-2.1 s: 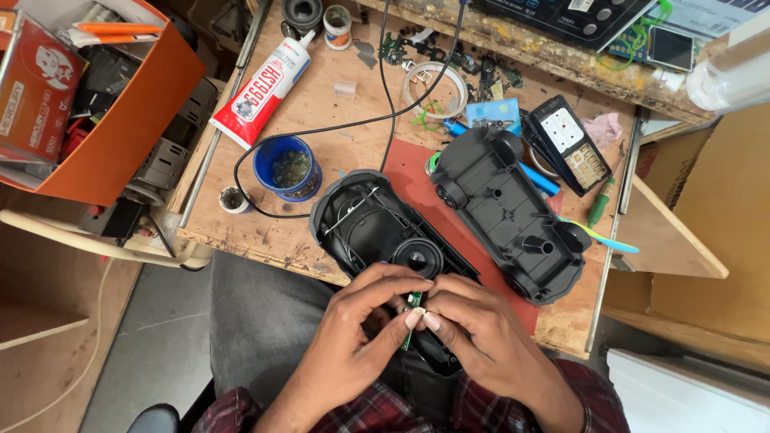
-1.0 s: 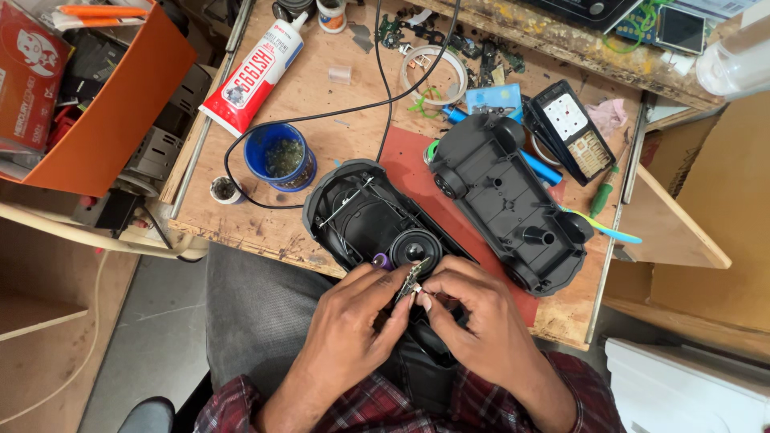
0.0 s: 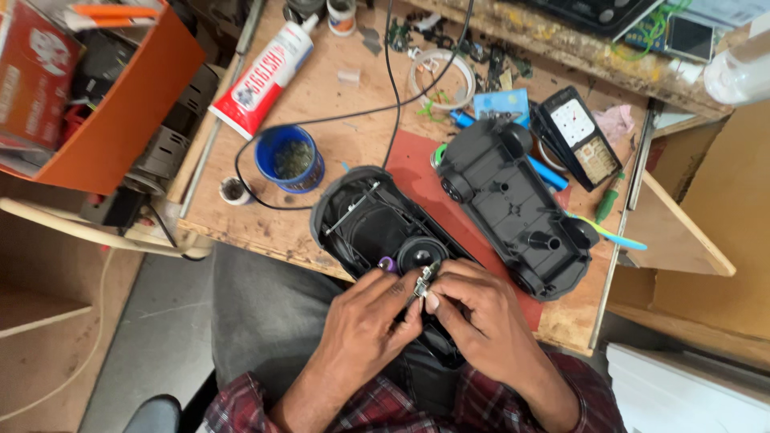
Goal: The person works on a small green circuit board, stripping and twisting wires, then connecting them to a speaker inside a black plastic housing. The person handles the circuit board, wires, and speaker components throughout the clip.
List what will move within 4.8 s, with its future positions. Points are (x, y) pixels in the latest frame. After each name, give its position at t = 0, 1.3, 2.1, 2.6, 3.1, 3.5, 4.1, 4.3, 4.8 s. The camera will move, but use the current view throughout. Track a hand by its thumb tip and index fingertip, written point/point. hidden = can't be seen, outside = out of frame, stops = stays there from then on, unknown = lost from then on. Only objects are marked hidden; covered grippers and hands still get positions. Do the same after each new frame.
small green circuit board: (425, 280) (426, 291) (426, 291) (422, 290) (423, 289) (408, 283) (412, 308) (422, 321) (422, 331)
thin wires with red connector: (427, 293) (435, 298) (435, 298) (432, 296) (441, 301) (459, 304) (443, 306) (441, 318) (438, 313)
left hand: (419, 309)/(418, 275) (429, 310)/(429, 278) (427, 309)/(428, 278) (425, 308)/(427, 274) (423, 310)/(426, 288) (415, 307)/(410, 277) (433, 321)/(431, 285) (424, 321)/(439, 306) (418, 309)/(428, 305)
right hand: (432, 303)/(439, 302) (437, 299)/(441, 299) (438, 301)/(438, 299) (435, 304)/(434, 293) (448, 308)/(446, 302) (464, 299)/(455, 277) (453, 312)/(461, 267) (448, 314)/(453, 271) (440, 311)/(443, 309)

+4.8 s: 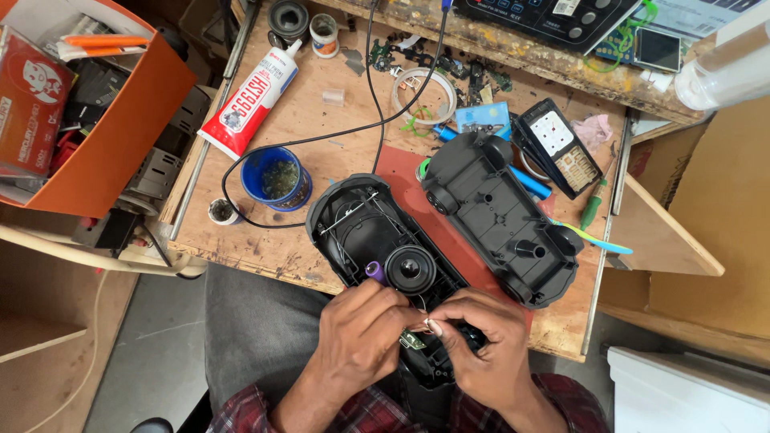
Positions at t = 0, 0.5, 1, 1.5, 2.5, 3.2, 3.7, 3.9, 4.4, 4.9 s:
small green circuit board: (411, 340) (402, 339) (398, 330) (399, 332) (394, 333) (410, 349) (406, 343) (408, 341) (408, 343) (404, 326)
left hand: (407, 319)/(416, 314) (402, 317)/(411, 315) (410, 329)/(409, 321) (411, 327)/(413, 321) (411, 323)/(416, 314) (410, 332)/(421, 321) (402, 336)/(425, 320) (402, 333)/(423, 319) (394, 348)/(414, 330) (401, 319)/(423, 299)
right hand: (430, 321)/(432, 318) (424, 325)/(430, 322) (426, 328)/(424, 316) (430, 332)/(434, 322) (428, 320)/(434, 316) (425, 328)/(431, 327) (430, 324)/(435, 329) (427, 325)/(433, 328) (423, 336)/(425, 333) (435, 312)/(432, 310)

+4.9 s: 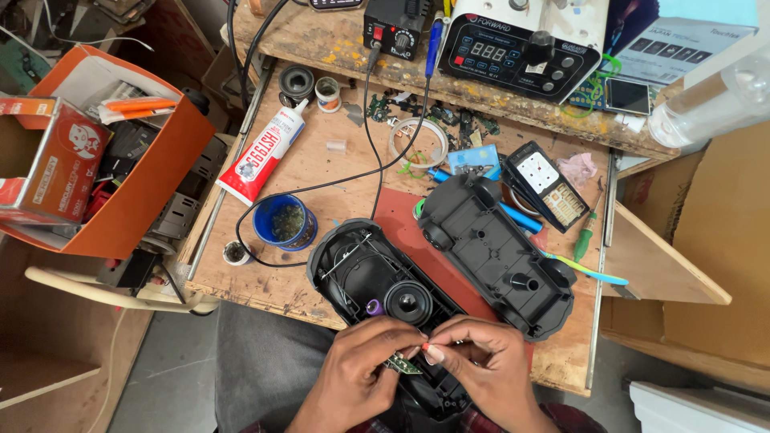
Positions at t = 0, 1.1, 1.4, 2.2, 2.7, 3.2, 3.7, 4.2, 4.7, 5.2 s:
small green circuit board: (402, 363) (427, 376) (434, 377) (398, 345) (396, 349) (394, 353) (402, 358) (386, 340) (375, 335) (382, 341)
left hand: (399, 357)/(419, 336) (420, 372)/(434, 328) (429, 360)/(436, 325) (413, 341)/(422, 321) (411, 349)/(419, 335) (421, 352)/(420, 344) (434, 362)/(426, 365) (417, 341)/(413, 342) (397, 331)/(400, 341) (402, 336)/(409, 348)
right hand: (433, 349)/(431, 346) (429, 348)/(427, 344) (434, 348)/(434, 345) (434, 340)/(434, 336) (433, 344)/(440, 337) (422, 352)/(429, 338) (440, 363)/(442, 362) (446, 343)/(446, 337) (436, 345)/(443, 323) (415, 356)/(418, 336)

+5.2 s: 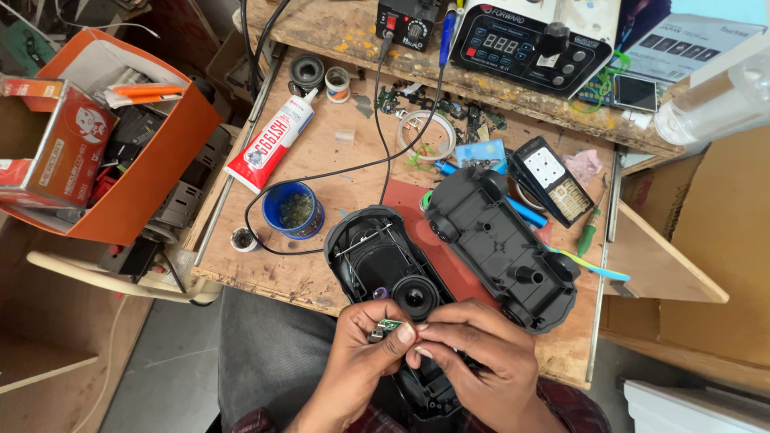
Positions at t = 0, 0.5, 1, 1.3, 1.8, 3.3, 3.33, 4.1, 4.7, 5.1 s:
small green circuit board: (386, 328) (384, 328) (386, 332) (381, 320) (403, 338) (405, 321) (406, 321) (399, 316) (394, 320) (396, 327)
thin wires with red connector: (420, 338) (419, 340) (430, 336) (436, 334) (429, 338) (426, 339) (426, 339) (422, 345) (429, 344) (433, 343)
left hand: (407, 324)/(412, 337) (409, 323)/(415, 341) (413, 334)/(423, 335) (383, 335)/(404, 295) (409, 353)/(417, 296) (390, 321)/(407, 287) (390, 321)/(408, 288) (387, 324)/(386, 312) (398, 330)/(377, 277) (403, 335)/(388, 287)
right hand: (419, 343)/(424, 324) (422, 345)/(428, 327) (436, 337)/(435, 320) (440, 339)/(441, 320) (432, 338)/(441, 323) (431, 343)/(437, 327) (431, 343)/(437, 327) (426, 348)/(430, 334) (436, 344)/(438, 329) (439, 344)/(439, 327)

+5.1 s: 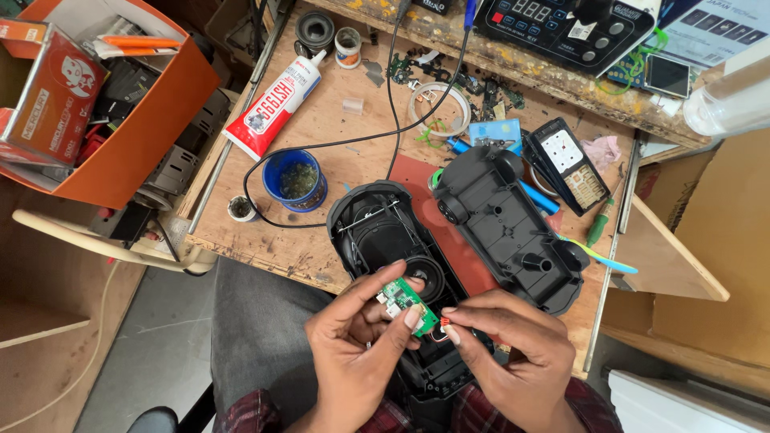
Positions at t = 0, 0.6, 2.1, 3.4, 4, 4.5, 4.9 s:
small green circuit board: (407, 307) (412, 310) (422, 331) (425, 330) (425, 333) (427, 335) (427, 342)
left hand: (414, 315)/(400, 265) (420, 318)/(407, 270) (436, 337)/(433, 314) (430, 338)/(432, 315) (432, 334)/(427, 311) (434, 342)/(428, 315) (434, 345)/(433, 327)
right hand: (450, 326)/(452, 309) (453, 329)/(452, 310) (450, 334)/(453, 317) (442, 329)/(460, 315) (449, 332)/(461, 316) stops

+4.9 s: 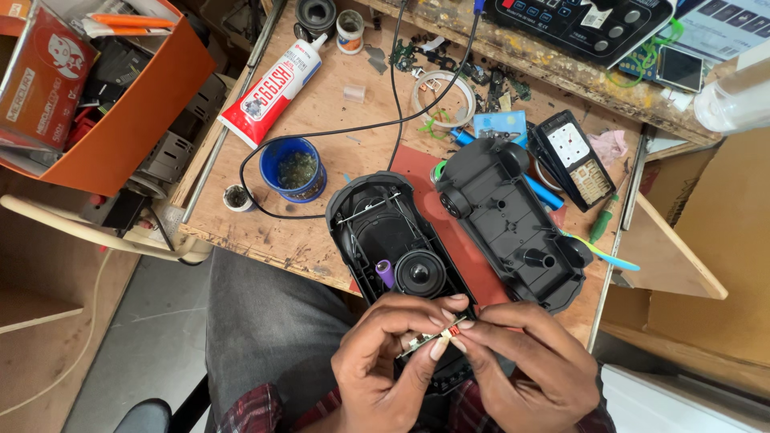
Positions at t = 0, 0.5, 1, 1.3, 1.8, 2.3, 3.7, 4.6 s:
left hand: (438, 341)/(438, 323) (445, 343)/(442, 332) (447, 345)/(441, 339) (443, 347)/(439, 342) (441, 348)/(437, 344) (441, 348)/(437, 337) (437, 335)/(445, 310) (450, 359)/(440, 313)
right hand: (456, 330)/(469, 315) (459, 333)/(474, 320) (457, 334)/(475, 318) (462, 334)/(479, 310) (457, 336)/(473, 316) (458, 340)/(475, 322) (466, 331)/(471, 309) (478, 325)/(468, 307)

